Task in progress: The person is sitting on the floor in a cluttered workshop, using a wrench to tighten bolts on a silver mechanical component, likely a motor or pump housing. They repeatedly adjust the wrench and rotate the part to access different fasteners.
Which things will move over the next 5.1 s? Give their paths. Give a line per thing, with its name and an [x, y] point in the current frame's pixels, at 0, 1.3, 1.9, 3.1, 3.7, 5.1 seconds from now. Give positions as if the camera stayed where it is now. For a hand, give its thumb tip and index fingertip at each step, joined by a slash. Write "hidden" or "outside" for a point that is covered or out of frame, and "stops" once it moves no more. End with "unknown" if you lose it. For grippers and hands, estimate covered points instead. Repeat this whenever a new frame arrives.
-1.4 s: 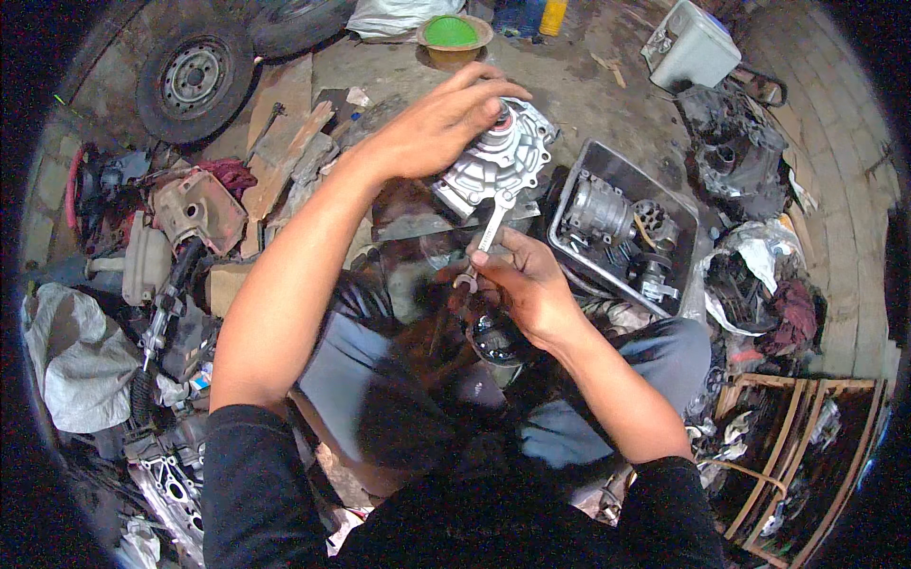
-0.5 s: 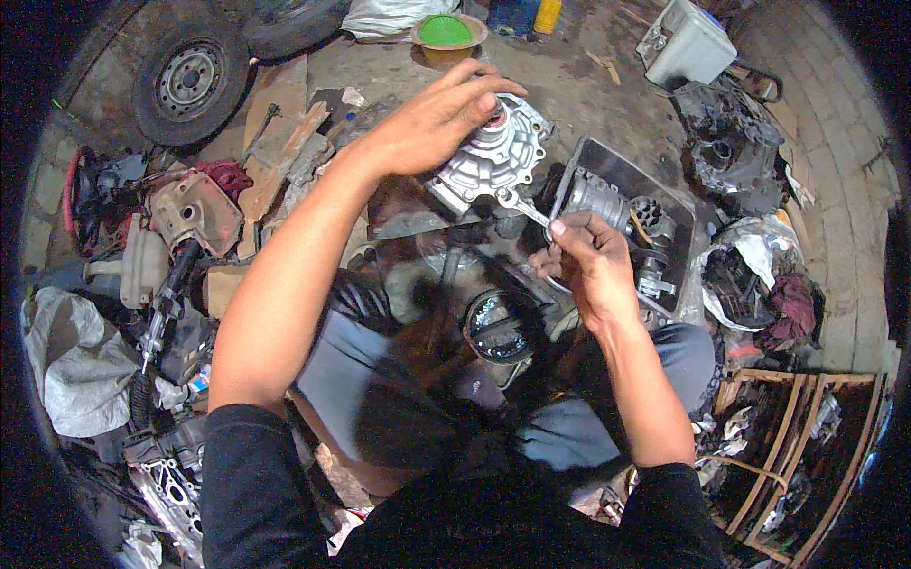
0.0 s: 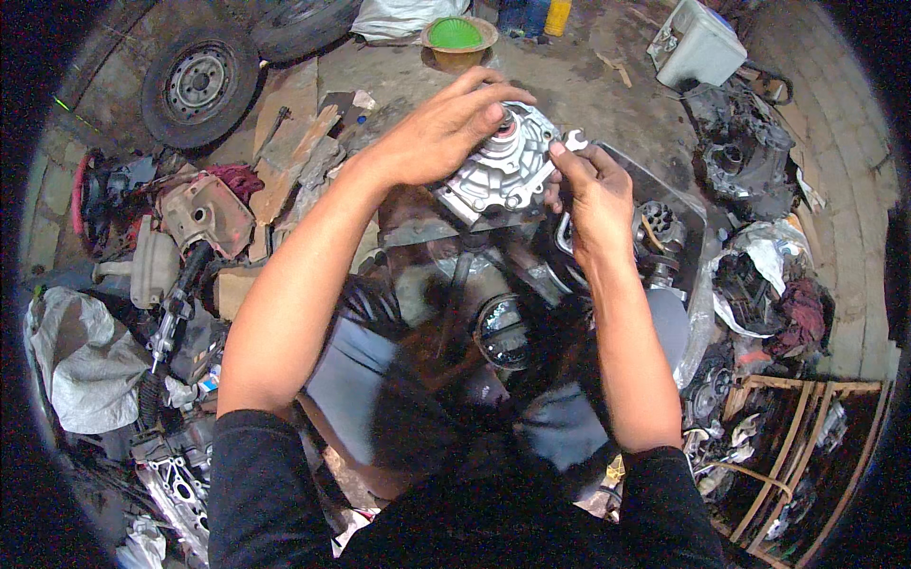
silver combination wrench: [549, 168] [482, 249] [477, 246] [549, 223] [561, 192] [493, 247]
right hand: [553, 148]/[555, 149] [483, 247]/[467, 249] [475, 241]/[464, 231] [544, 218]/[552, 217] [550, 149]/[561, 159] [478, 261]/[472, 254]

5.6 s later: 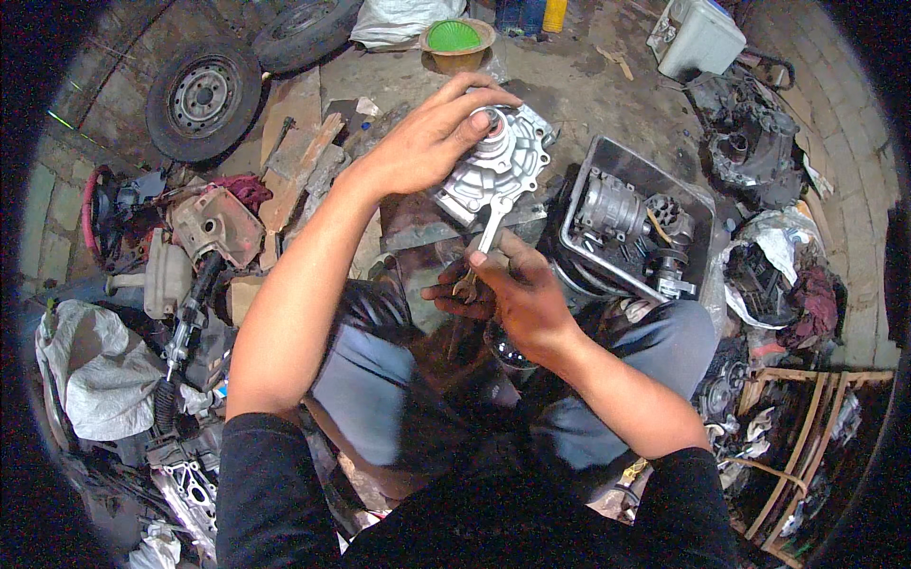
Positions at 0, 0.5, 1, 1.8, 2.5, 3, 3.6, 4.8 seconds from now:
silver combination wrench: [484, 246] [484, 246] [478, 246] [555, 203] [575, 200] [495, 249] [492, 250] [532, 242]
right hand: [472, 257]/[463, 249] [477, 251]/[460, 241] [472, 246]/[456, 235] [565, 193]/[560, 203] [593, 213]/[587, 205] [484, 266]/[477, 262] [475, 272]/[473, 260] [537, 247]/[538, 249]

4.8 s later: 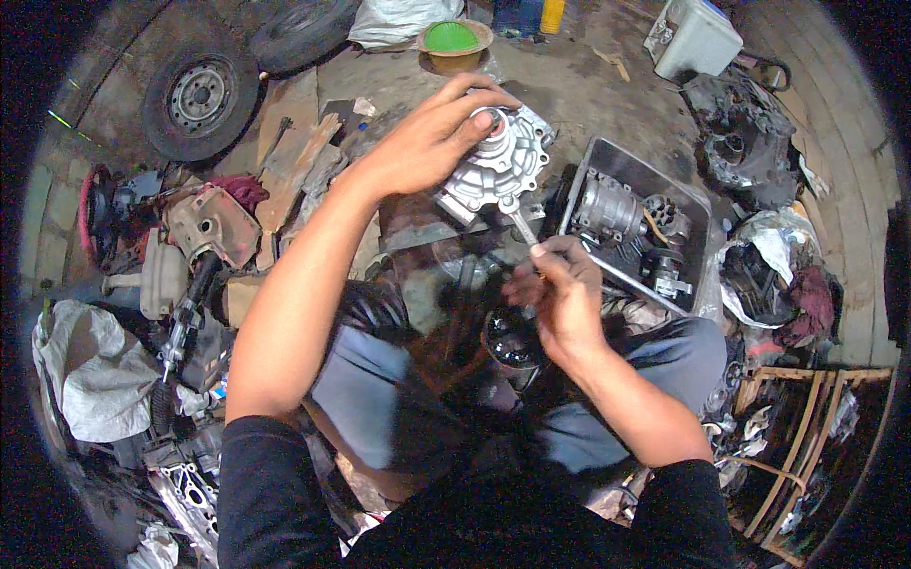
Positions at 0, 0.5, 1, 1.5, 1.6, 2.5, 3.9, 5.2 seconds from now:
silver combination wrench: [531, 242] [552, 186] [593, 167] [546, 246] [548, 243] [552, 170] [524, 248] [536, 165]
left hand: [493, 120]/[513, 106] [494, 120]/[512, 105] [496, 119]/[514, 105] [495, 191]/[513, 110] [493, 193]/[512, 107] [490, 198]/[517, 111] [486, 206]/[518, 115] [485, 211]/[519, 116]
right hand: [537, 246]/[537, 248] [561, 173]/[564, 173] [617, 158]/[607, 162] [557, 258]/[552, 248] [557, 255]/[551, 245] [568, 149]/[568, 139] [534, 250]/[527, 252] [527, 145]/[538, 138]

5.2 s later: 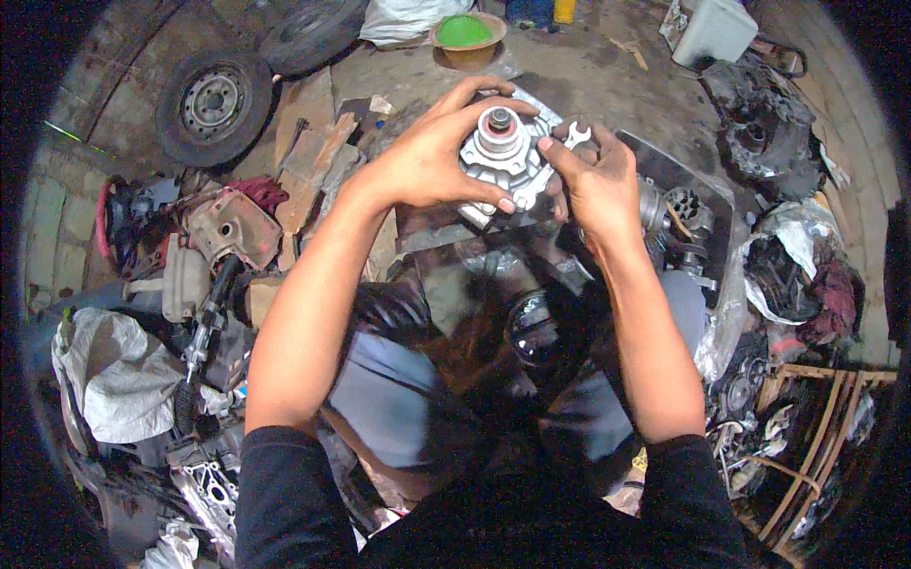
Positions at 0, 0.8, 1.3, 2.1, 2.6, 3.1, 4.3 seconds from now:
silver combination wrench: [552, 162] [542, 260] [532, 257] [552, 166] [588, 178] [533, 247] [543, 151]
left hand: [502, 212]/[532, 112] [500, 201]/[531, 112] [499, 203]/[534, 113] [503, 168]/[527, 115] [505, 155]/[527, 117] [501, 162]/[527, 118] [500, 164]/[527, 116]
right hand: [542, 142]/[554, 134] [546, 266]/[557, 264] [531, 264]/[543, 264] [554, 148]/[555, 154] [596, 186]/[596, 191] [535, 282]/[522, 264] [541, 138]/[578, 110]

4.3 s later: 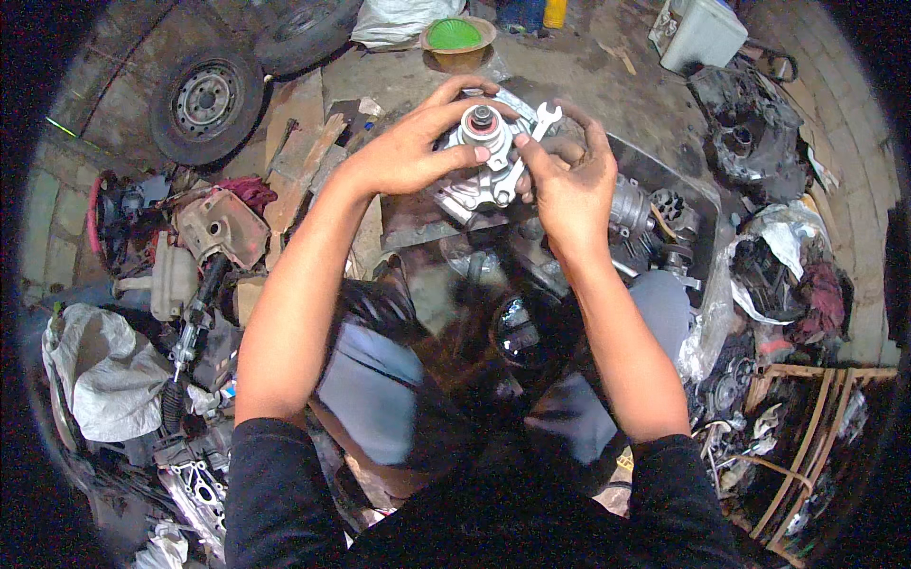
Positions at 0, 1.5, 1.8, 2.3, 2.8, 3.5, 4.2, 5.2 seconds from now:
silver combination wrench: [527, 151] [506, 249] [495, 247] [461, 236] [512, 245] [567, 160] [536, 132] [626, 212]
left hand: [484, 163]/[511, 117] [485, 190]/[514, 120] [481, 193]/[515, 119] [483, 185]/[512, 121] [485, 187]/[519, 122] [496, 183]/[532, 113] [489, 180]/[523, 77] [491, 215]/[504, 190]
right hand: [525, 139]/[562, 111] [494, 258]/[491, 269] [488, 252]/[469, 264] [446, 230]/[427, 234] [513, 246]/[498, 252] [551, 159]/[568, 164] [524, 134]/[534, 124] [636, 210]/[648, 218]

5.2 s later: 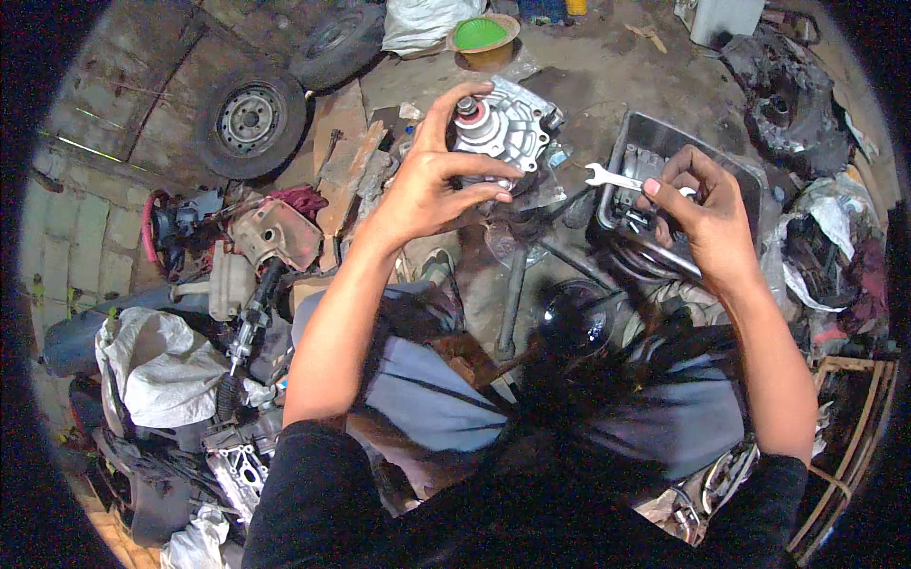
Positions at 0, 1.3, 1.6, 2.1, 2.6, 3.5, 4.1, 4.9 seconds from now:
silver combination wrench: [638, 185] [665, 162] [678, 160] [681, 158] [681, 157] [679, 181] [685, 201] [668, 149]
left hand: [503, 201]/[511, 175] [507, 197]/[497, 170] [503, 197]/[500, 175] [503, 199]/[498, 181] [500, 200]/[507, 180] [579, 288]/[575, 278] [566, 308]/[561, 299] [406, 73]/[419, 49]
right hand: [647, 181]/[662, 189] [673, 161]/[681, 170] [685, 159]/[692, 168] [688, 158]/[695, 167] [688, 154]/[698, 165] [684, 180]/[692, 187] [691, 199]/[697, 206] [689, 157]/[674, 159]

